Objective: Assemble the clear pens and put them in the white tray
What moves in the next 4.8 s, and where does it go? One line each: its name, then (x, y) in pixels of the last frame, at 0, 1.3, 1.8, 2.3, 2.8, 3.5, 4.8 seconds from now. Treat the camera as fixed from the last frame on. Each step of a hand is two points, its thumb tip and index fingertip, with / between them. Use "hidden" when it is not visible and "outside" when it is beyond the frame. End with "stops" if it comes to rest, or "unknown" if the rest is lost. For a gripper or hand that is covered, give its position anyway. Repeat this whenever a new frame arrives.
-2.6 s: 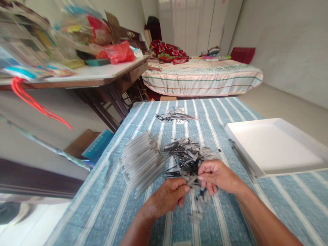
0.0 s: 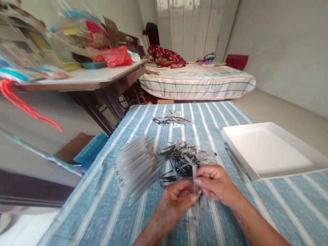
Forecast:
clear pen barrel: (195, 179) (187, 188) (187, 188) (186, 188) (188, 189) (188, 188) (169, 176)
left hand: (199, 195)/(201, 194) (188, 196)/(184, 201) (187, 196)/(184, 202) (185, 196)/(183, 202) (186, 198)/(183, 205) (188, 195)/(184, 205) (171, 174)/(173, 177)
right hand: (195, 182)/(195, 185) (193, 177)/(200, 188) (194, 178)/(198, 186) (191, 179)/(192, 180) (192, 180)/(194, 184) (192, 178)/(195, 182) (175, 198)/(182, 202)

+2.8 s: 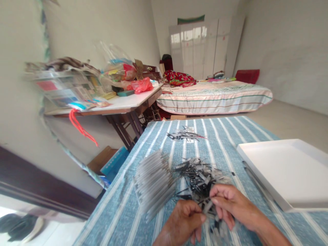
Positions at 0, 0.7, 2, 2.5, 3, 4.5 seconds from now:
clear pen barrel: (206, 208) (206, 207) (187, 191) (181, 189) (147, 175) hidden
left hand: (205, 218)/(203, 226) (207, 214)/(204, 225) (189, 190)/(191, 193) (184, 181)/(181, 186) (148, 168)/(148, 171) (209, 199)/(210, 203)
right hand: (210, 198)/(212, 203) (210, 196)/(213, 201) (194, 215)/(201, 222) (186, 205)/(190, 225) (202, 222)/(201, 225) (231, 181)/(230, 177)

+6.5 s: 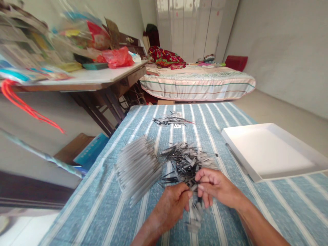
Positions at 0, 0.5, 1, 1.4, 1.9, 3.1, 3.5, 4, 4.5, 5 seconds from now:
clear pen barrel: (191, 190) (191, 190) (191, 192) (190, 189) (157, 189) (113, 166) (134, 158) hidden hidden hidden
left hand: (191, 191)/(191, 204) (191, 192)/(190, 204) (192, 193)/(192, 206) (192, 192)/(189, 205) (170, 189)/(165, 195) (125, 157)/(120, 166) (143, 158)/(141, 160) (151, 160)/(150, 160) (180, 175)/(180, 176) (183, 181)/(184, 185)
right hand: (197, 186)/(196, 183) (196, 183)/(198, 187) (196, 183)/(199, 189) (197, 182)/(195, 180) (214, 161)/(217, 168) (164, 220)/(173, 245) (192, 166)/(194, 163) (235, 161)/(231, 156) (235, 161)/(233, 157) (235, 162)/(233, 162)

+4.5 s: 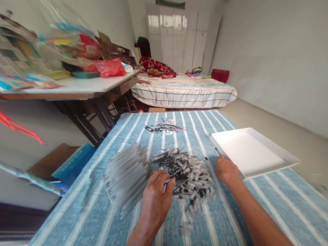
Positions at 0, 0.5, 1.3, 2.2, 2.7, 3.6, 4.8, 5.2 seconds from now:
clear pen barrel: (221, 158) (220, 158) (174, 203) (170, 214) (169, 216) (169, 214) (170, 213) (159, 209)
left hand: (173, 179)/(173, 181) (175, 186)/(177, 190) (177, 176)/(180, 182) (185, 194)/(184, 204) (186, 193)/(185, 204) (184, 192)/(185, 201) (184, 192)/(184, 202) (174, 188)/(170, 195)
right hand: (223, 164)/(221, 160) (223, 165)/(221, 165) (179, 193)/(186, 200) (188, 186)/(188, 191) (188, 187)/(186, 187) (188, 186)/(187, 186) (187, 184)/(190, 189) (203, 161)/(205, 164)

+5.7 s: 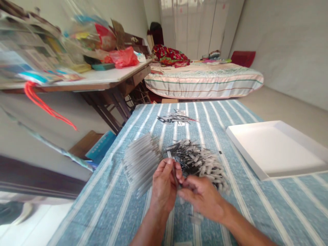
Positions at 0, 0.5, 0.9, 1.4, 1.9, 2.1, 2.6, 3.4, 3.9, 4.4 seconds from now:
clear pen barrel: (174, 171) (108, 158) (141, 156) hidden hidden hidden hidden hidden hidden hidden
pile of black and clear pen parts: (198, 165) (198, 165) (198, 165) (198, 165) (195, 172) (196, 172) (197, 166) (204, 168) (206, 166) (209, 167)
clear pen: hidden (165, 204) (165, 204) (165, 204) hidden hidden hidden (188, 192) (189, 181) (189, 181)
left hand: (174, 160)/(172, 163) (125, 149)/(124, 156) (147, 155)/(146, 159) (166, 174)/(166, 169) (186, 213)/(180, 181) (192, 205)/(184, 177) (206, 187)/(192, 164) (187, 158)/(182, 151) (193, 144)/(182, 143) (199, 146)/(191, 146)
right hand: (181, 188)/(187, 194) (166, 223)/(179, 240) (197, 164)/(200, 164) (214, 164)/(214, 162) (205, 192)/(207, 164) (206, 185)/(208, 162) (207, 173)/(211, 155) (209, 166)/(213, 152) stops

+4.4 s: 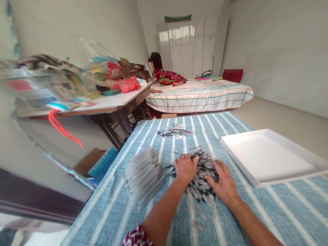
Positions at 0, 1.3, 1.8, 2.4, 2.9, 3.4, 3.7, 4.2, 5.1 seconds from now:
pile of black and clear pen parts: (201, 174) (201, 168) (199, 170) (194, 175) (190, 178) (190, 177) (191, 177) (186, 172) (185, 172)
clear pen: (184, 188) (184, 188) (184, 188) (174, 191) (166, 193) (163, 192) (164, 188) (159, 184) (164, 189)
left hand: (196, 157)/(189, 157) (186, 150)/(183, 151) (188, 156)/(185, 154) (184, 184)/(183, 173) (178, 188)/(178, 176) (173, 188)/(177, 177) (171, 187)/(175, 178) (173, 181)/(175, 184) (176, 186)/(175, 194)
right hand: (208, 175)/(211, 162) (207, 176)/(208, 162) (202, 178)/(202, 162) (196, 173)/(198, 159) (195, 169)/(198, 156) (207, 173)/(208, 160) (213, 175)/(210, 168) (198, 177)/(197, 178) (198, 184)/(195, 188)

